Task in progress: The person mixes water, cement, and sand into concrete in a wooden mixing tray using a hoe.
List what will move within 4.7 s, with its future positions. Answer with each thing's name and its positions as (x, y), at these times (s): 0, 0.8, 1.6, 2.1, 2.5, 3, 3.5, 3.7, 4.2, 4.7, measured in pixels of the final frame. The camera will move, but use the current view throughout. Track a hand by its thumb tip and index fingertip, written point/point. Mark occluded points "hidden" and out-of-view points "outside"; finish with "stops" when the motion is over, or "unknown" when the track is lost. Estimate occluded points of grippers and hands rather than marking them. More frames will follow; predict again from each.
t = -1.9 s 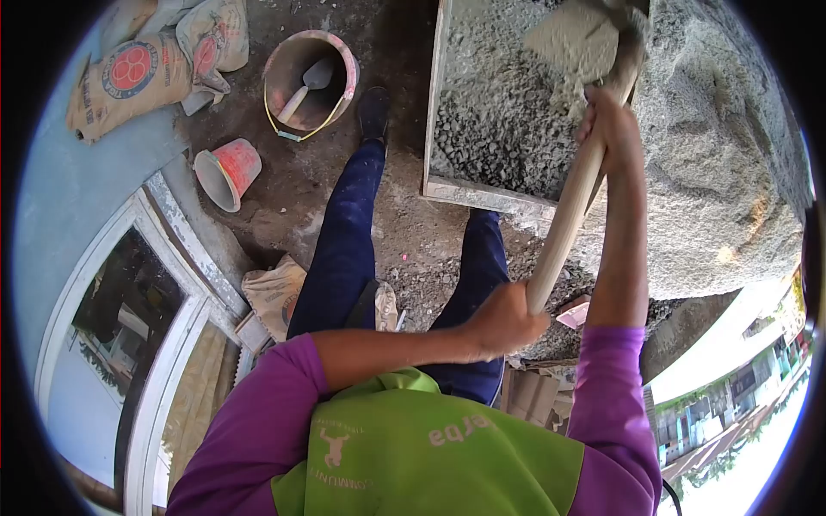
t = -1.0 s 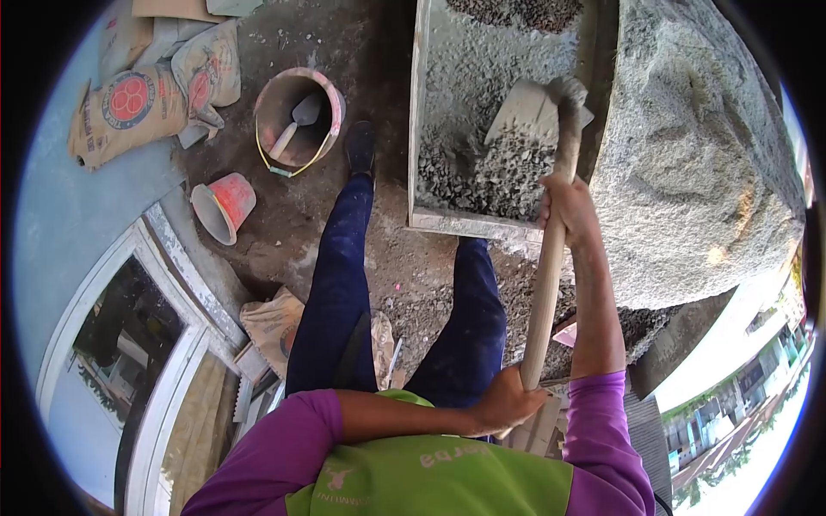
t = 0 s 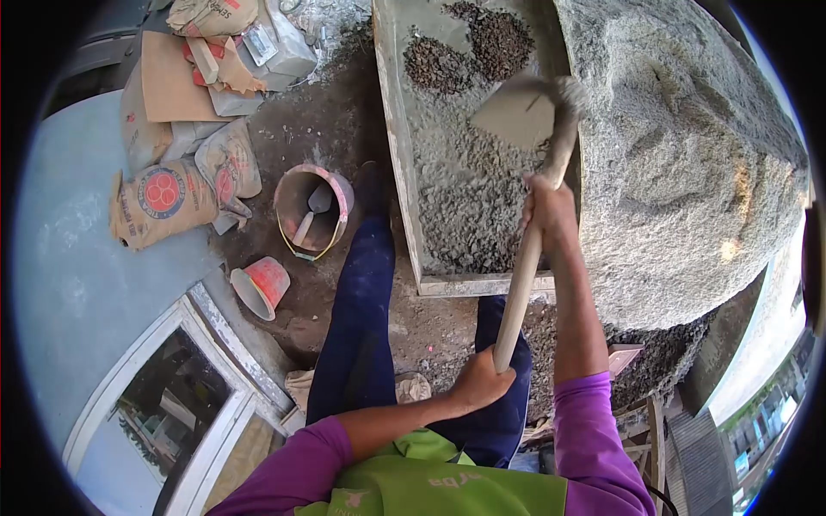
hoe with wooden handle: (552, 174) (517, 150) (513, 109) (466, 150) (472, 77) (471, 158) (459, 124) (475, 142) (447, 99) (493, 84)
left hand: (509, 367)/(500, 364) (450, 328)/(446, 323) (456, 295)/(449, 295) (464, 304)/(458, 307) (450, 232)/(442, 234) (447, 335)/(440, 338) (428, 241)/(425, 245) (434, 309)/(428, 313) (443, 217)/(436, 222) (451, 287)/(447, 285)
right hand: (527, 179)/(532, 187) (495, 155)/(495, 165) (490, 113)/(492, 124) (456, 145)/(460, 159) (467, 52)/(473, 62) (462, 159)/(466, 171) (461, 102)/(460, 115) (465, 145)/(466, 156) (445, 74)/(448, 86) (479, 87)/(485, 98)

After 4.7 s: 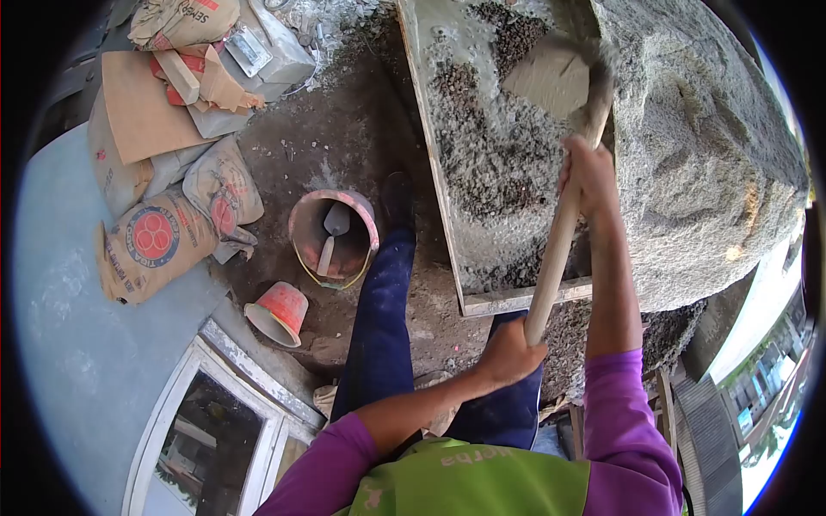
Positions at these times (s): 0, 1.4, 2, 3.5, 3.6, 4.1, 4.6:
hoe with wooden handle: (583, 142) (558, 199) (533, 149) (530, 98) (531, 115) (585, 109) (549, 142)
left hand: (541, 344)/(533, 339) (523, 359)/(516, 354) (526, 289)/(519, 287) (510, 214)/(505, 215) (504, 250)/(498, 250) (538, 231)/(530, 231) (523, 294)/(516, 289)
right hand: (564, 139)/(569, 151) (543, 196)/(543, 209) (519, 122)/(520, 141) (523, 61)/(523, 75) (520, 90)/(519, 105) (590, 62)/(588, 75) (538, 130)/(537, 143)

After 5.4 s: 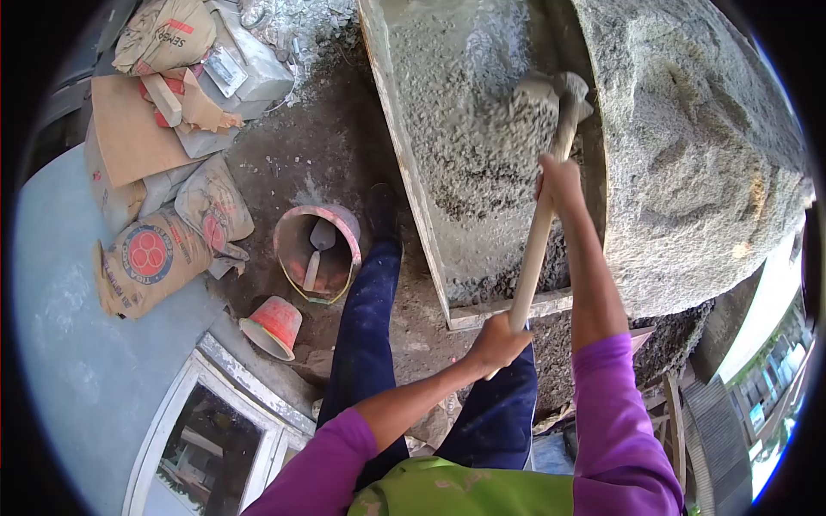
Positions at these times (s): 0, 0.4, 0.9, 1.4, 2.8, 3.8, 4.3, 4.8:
hoe with wooden handle: (555, 174) (523, 106) (540, 217) (511, 226) (610, 280) (524, 419) (483, 458) (479, 466)
left hand: (527, 333)/(519, 335) (500, 277)/(491, 273) (510, 399)/(503, 397) (534, 379)/(528, 383) (304, 284)/(301, 286) (258, 436)/(263, 435) (242, 410)/(249, 408) (302, 345)/(307, 337)
right hand: (541, 157)/(542, 174) (511, 62)/(515, 78) (521, 214)/(524, 230) (493, 199)/(499, 213) (595, 298)/(609, 293) (510, 433)/(520, 428) (476, 468)/(480, 471) (470, 472)/(478, 473)

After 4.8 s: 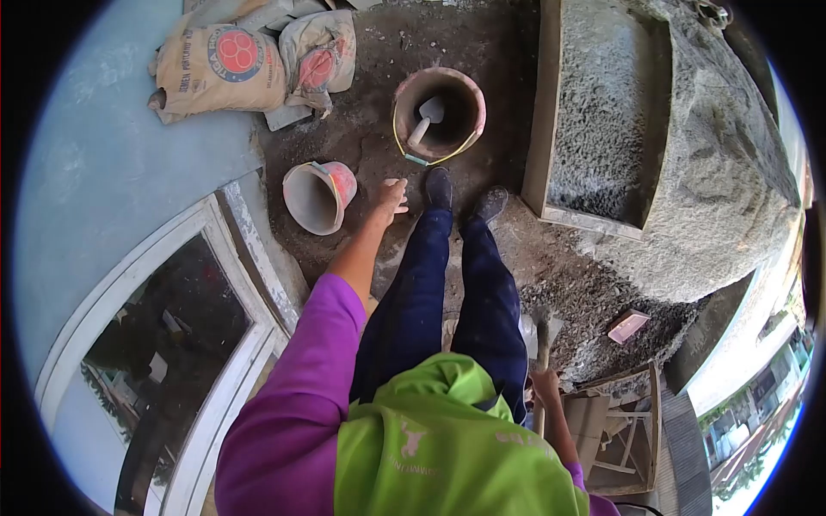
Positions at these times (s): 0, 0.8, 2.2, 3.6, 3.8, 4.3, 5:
hoe with wooden handle: (542, 368) (541, 356) (636, 204) (643, 63) (644, 33) (630, 18) outside
pink bucket with yellow handle and trowel: (439, 114) (435, 114) hidden hidden outside stops
left hand: (406, 181)/(401, 183) (417, 116)/(416, 122) unknown
right hand: (532, 374)/(536, 379) (533, 367)/(531, 376) (619, 214)/(615, 224) (646, 60)/(639, 57) (655, 48)/(649, 44) (642, 34)/(632, 30) (622, 16)/(616, 11)

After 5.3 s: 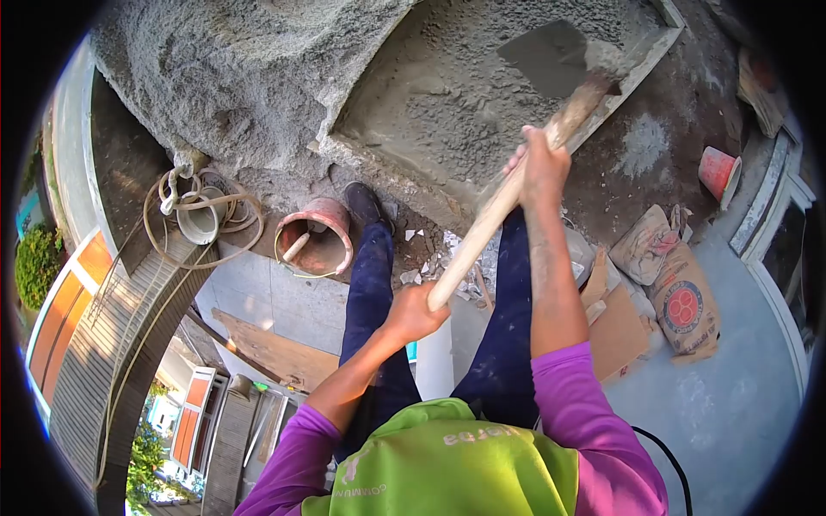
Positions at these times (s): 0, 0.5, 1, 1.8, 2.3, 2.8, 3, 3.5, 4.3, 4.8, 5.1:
hoe with wooden handle: (532, 161) (463, 175) (527, 104) (483, 138) (529, 126) (432, 177) (521, 128) (544, 122) (548, 98) (569, 125) (498, 159)
left hand: (446, 304)/(439, 297) (385, 292)/(373, 288) (448, 249)/(438, 240) (383, 329)/(373, 321) (483, 258)/(477, 262) (340, 316)/(335, 309) (414, 291)/(407, 281) (494, 248)/(485, 240) (448, 299)/(440, 288) (529, 249)/(516, 242) (438, 281)/(423, 269)
right hand: (528, 129)/(531, 139) (464, 145)/(462, 152) (532, 59)/(534, 69) (467, 116)/(470, 127) (522, 99)/(523, 107) (434, 149)/(434, 155) (515, 93)/(518, 104) (536, 91)/(536, 99) (537, 61)/(540, 72) (560, 97)/(558, 104) (498, 124)/(494, 129)

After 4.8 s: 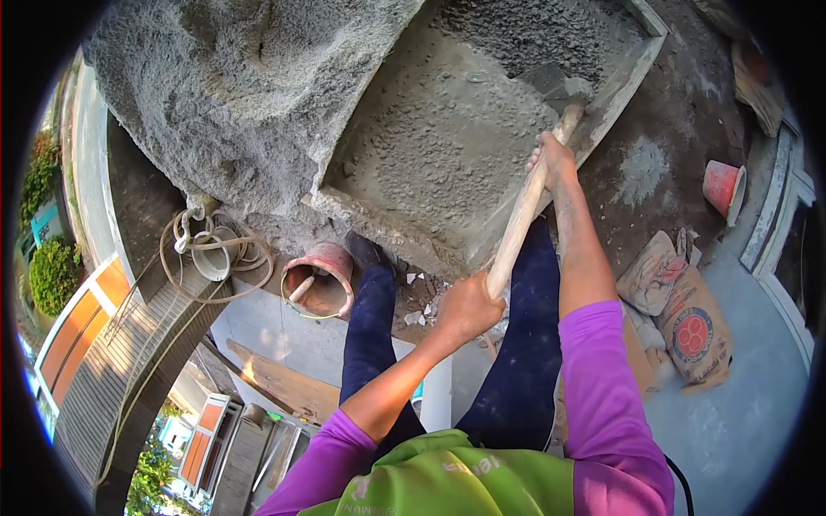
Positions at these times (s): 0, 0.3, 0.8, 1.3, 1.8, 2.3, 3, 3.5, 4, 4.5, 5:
hoe with wooden handle: (542, 168) (466, 212) (469, 138) (548, 154) (419, 207) (583, 82) (433, 196) (612, 86) (499, 177) (572, 82) (588, 106)
left hand: (498, 301)/(487, 294) (403, 334)/(392, 323) (393, 349)/(385, 339) (506, 290)/(497, 281) (323, 346)/(316, 331) (537, 236)/(522, 226) (347, 353)/(336, 343) (572, 226)/(559, 222) (432, 301)/(422, 288) (478, 304)/(466, 289) (552, 233)/(541, 225)
right hand: (537, 136)/(536, 144) (473, 173)/(471, 178) (451, 109)/(463, 114) (541, 125)/(540, 133) (430, 167)/(430, 174) (575, 23)/(581, 37) (434, 164)/(430, 170) (603, 45)/(606, 53) (502, 144)/(497, 149) (554, 56)/(555, 67) (577, 79)/(577, 86)

